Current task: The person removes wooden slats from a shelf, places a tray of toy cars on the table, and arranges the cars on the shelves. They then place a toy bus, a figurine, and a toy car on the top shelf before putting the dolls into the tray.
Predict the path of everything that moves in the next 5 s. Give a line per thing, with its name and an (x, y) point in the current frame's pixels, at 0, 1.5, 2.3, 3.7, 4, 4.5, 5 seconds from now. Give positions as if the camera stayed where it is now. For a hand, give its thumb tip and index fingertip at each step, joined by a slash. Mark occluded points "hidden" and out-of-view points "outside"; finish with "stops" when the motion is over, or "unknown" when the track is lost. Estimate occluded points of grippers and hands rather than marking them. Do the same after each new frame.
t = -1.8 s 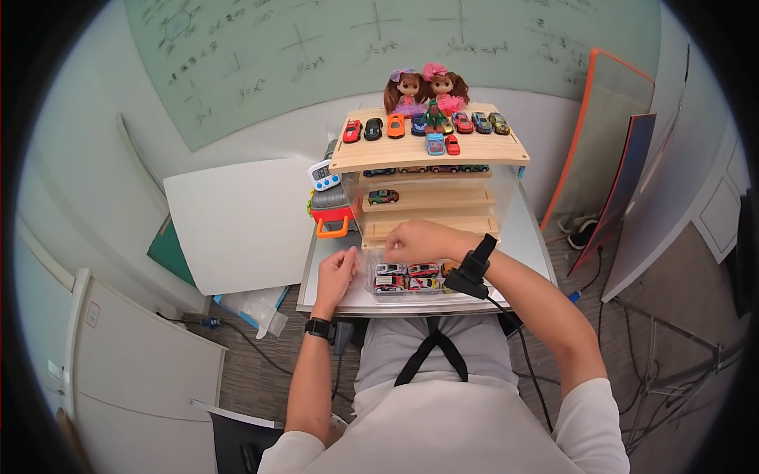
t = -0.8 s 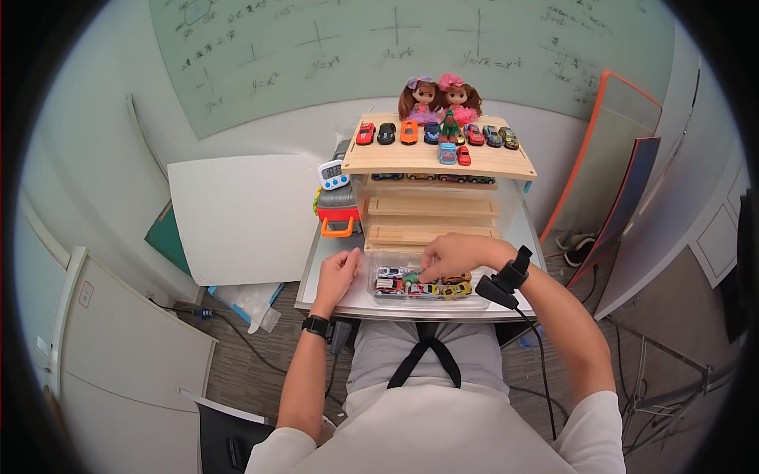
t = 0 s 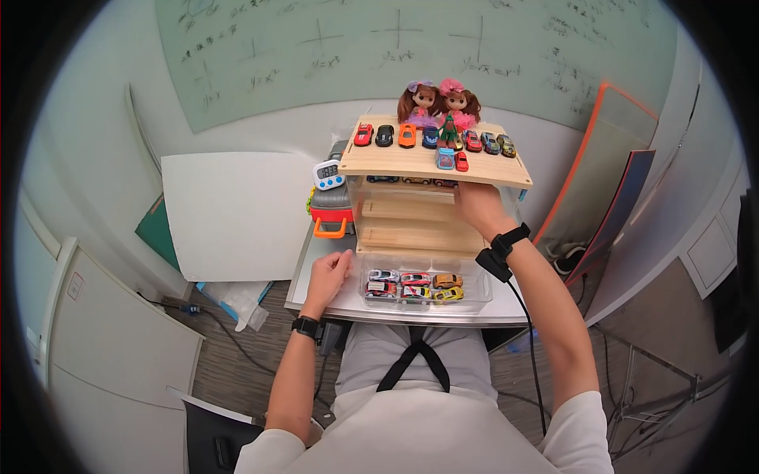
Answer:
white and gold toy car: (415, 180) (415, 180) (415, 180) (415, 180) (415, 180) (416, 181) (403, 225)
right hand: (456, 193)/(459, 183) (434, 301)/(445, 298) (448, 191)/(452, 173) (407, 237)/(405, 221) (421, 195)/(422, 176) (423, 189)/(432, 179) (413, 229)/(415, 216)

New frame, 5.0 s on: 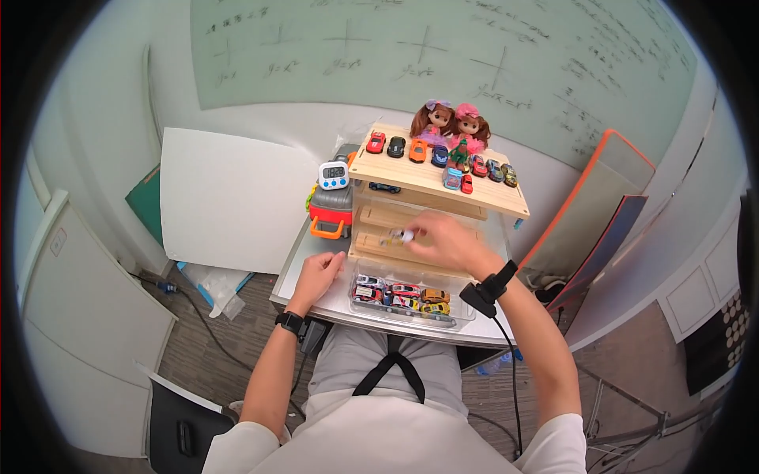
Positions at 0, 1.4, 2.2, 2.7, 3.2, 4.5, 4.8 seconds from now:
white and gold toy car: (400, 236) (372, 278) stops
light blue toy race car: (384, 187) (385, 187) (412, 273) (401, 288) (419, 292) stops
small red toy car: (466, 182) (466, 182) (466, 182) (466, 182) hidden (427, 296) hidden
right hand: (411, 241)/(413, 229) (383, 195)/(393, 179) (415, 282)/(410, 266) (400, 292)/(391, 279) (438, 206)/(442, 203) (418, 311)/(419, 298) (441, 235)/(440, 219)

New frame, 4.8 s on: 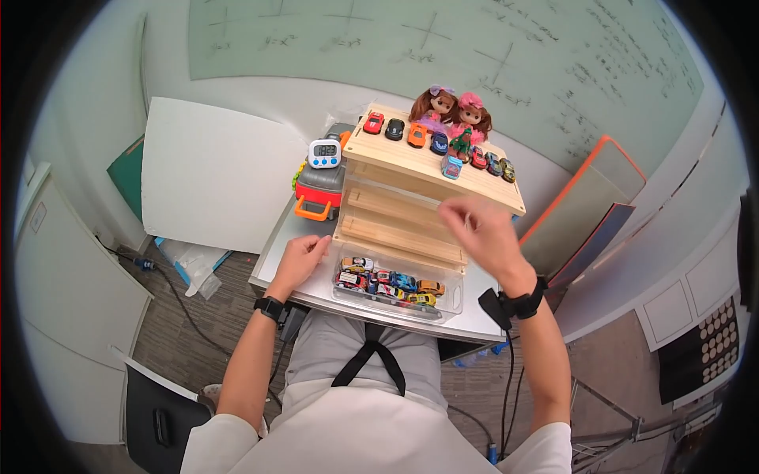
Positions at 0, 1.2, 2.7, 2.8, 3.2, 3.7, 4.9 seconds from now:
green dinosaur figurine: (461, 143) (446, 296) (442, 305) (442, 305) hidden hidden hidden
light blue toy bus: (452, 167) (452, 167) (437, 226) (418, 273) (435, 301) stops
left hand: (328, 239)/(323, 257) (328, 240)/(324, 257) (327, 239)/(323, 257) (328, 239)/(323, 257) (328, 239)/(323, 257) (329, 239)/(324, 257) (303, 149)/(305, 167)
right hand: (438, 225)/(438, 208) (448, 293)/(452, 286) (452, 206)/(451, 189) (448, 226)/(445, 212) (469, 267)/(465, 264) (478, 277)/(474, 295) (473, 281)/(468, 294)

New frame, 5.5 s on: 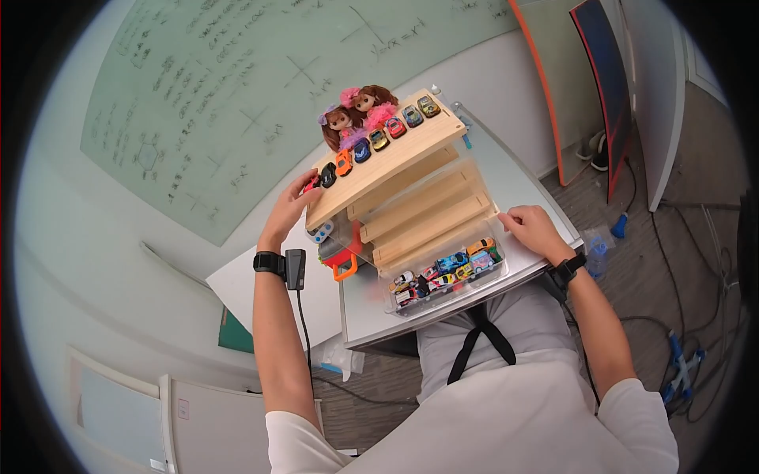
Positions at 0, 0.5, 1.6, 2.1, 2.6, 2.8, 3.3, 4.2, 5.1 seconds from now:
red toy sports car: (311, 184) (301, 189) (402, 297) stops
black toy sports car: (328, 174) (328, 174) (328, 174) (328, 173) (328, 184) (347, 213) (418, 279) (429, 276) (429, 276)
orange toy sports car: (344, 162) (344, 162) (344, 162) (344, 162) (344, 162) (344, 162) (344, 162) (343, 162) (446, 259)
left hand: (318, 188)/(315, 170) (309, 197)/(302, 182) (377, 278)/(384, 265) (328, 182)/(321, 161) (334, 194)/(327, 177) (357, 232)/(347, 198) (417, 296)/(420, 268) (352, 174)/(344, 157) (443, 277)/(455, 248)

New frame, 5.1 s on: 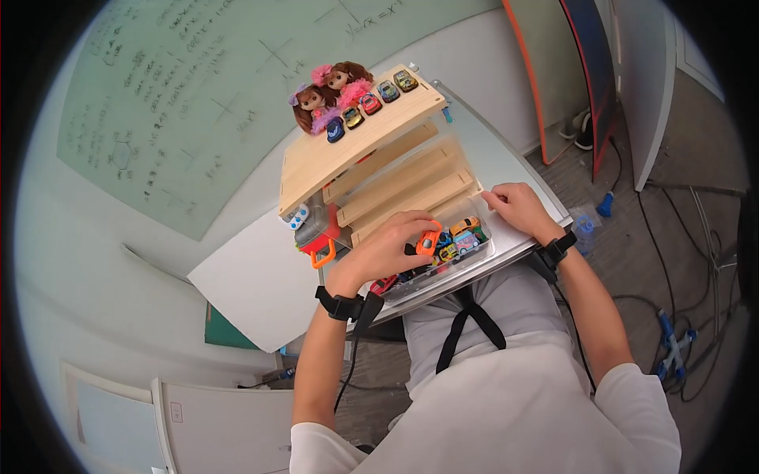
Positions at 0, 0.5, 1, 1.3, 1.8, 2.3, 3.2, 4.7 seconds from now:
dark blue toy car: (336, 129) (336, 129) (332, 133) (330, 147) (416, 227) (434, 253) stops
left hand: (426, 259)/(438, 228) (387, 194)/(391, 175) (338, 148)/(329, 125) (338, 154)/(328, 138) (420, 242)/(415, 210) (435, 266)/(452, 237) (329, 276)/(339, 283) (339, 280)/(352, 288)

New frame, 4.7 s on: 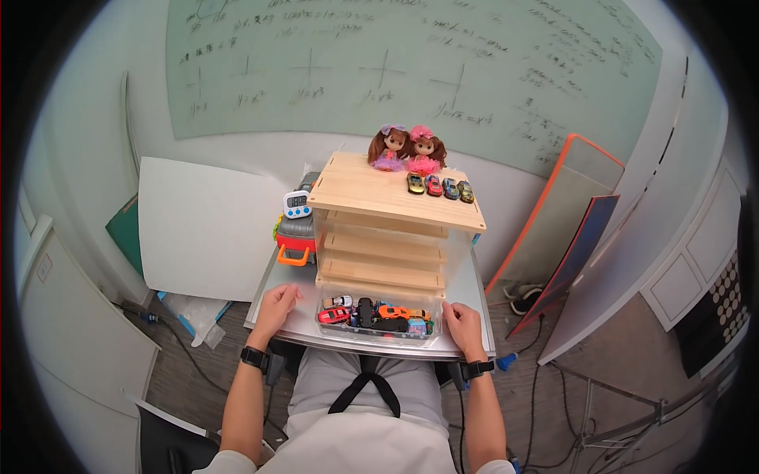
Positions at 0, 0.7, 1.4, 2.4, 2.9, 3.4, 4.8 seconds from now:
olive yellow toy car: (466, 191) (466, 191) (465, 191) (401, 296) (416, 312) (398, 316) (398, 316)
gray and blue toy car: (451, 188) (451, 188) (451, 188) (451, 188) (451, 188) (451, 188) (400, 291)
right hand: (445, 305)/(447, 315) (445, 305)/(447, 315) (472, 196)/(470, 175) (411, 311)/(398, 279) (409, 321)/(427, 305) (419, 239)/(423, 236) (397, 308)/(389, 280)

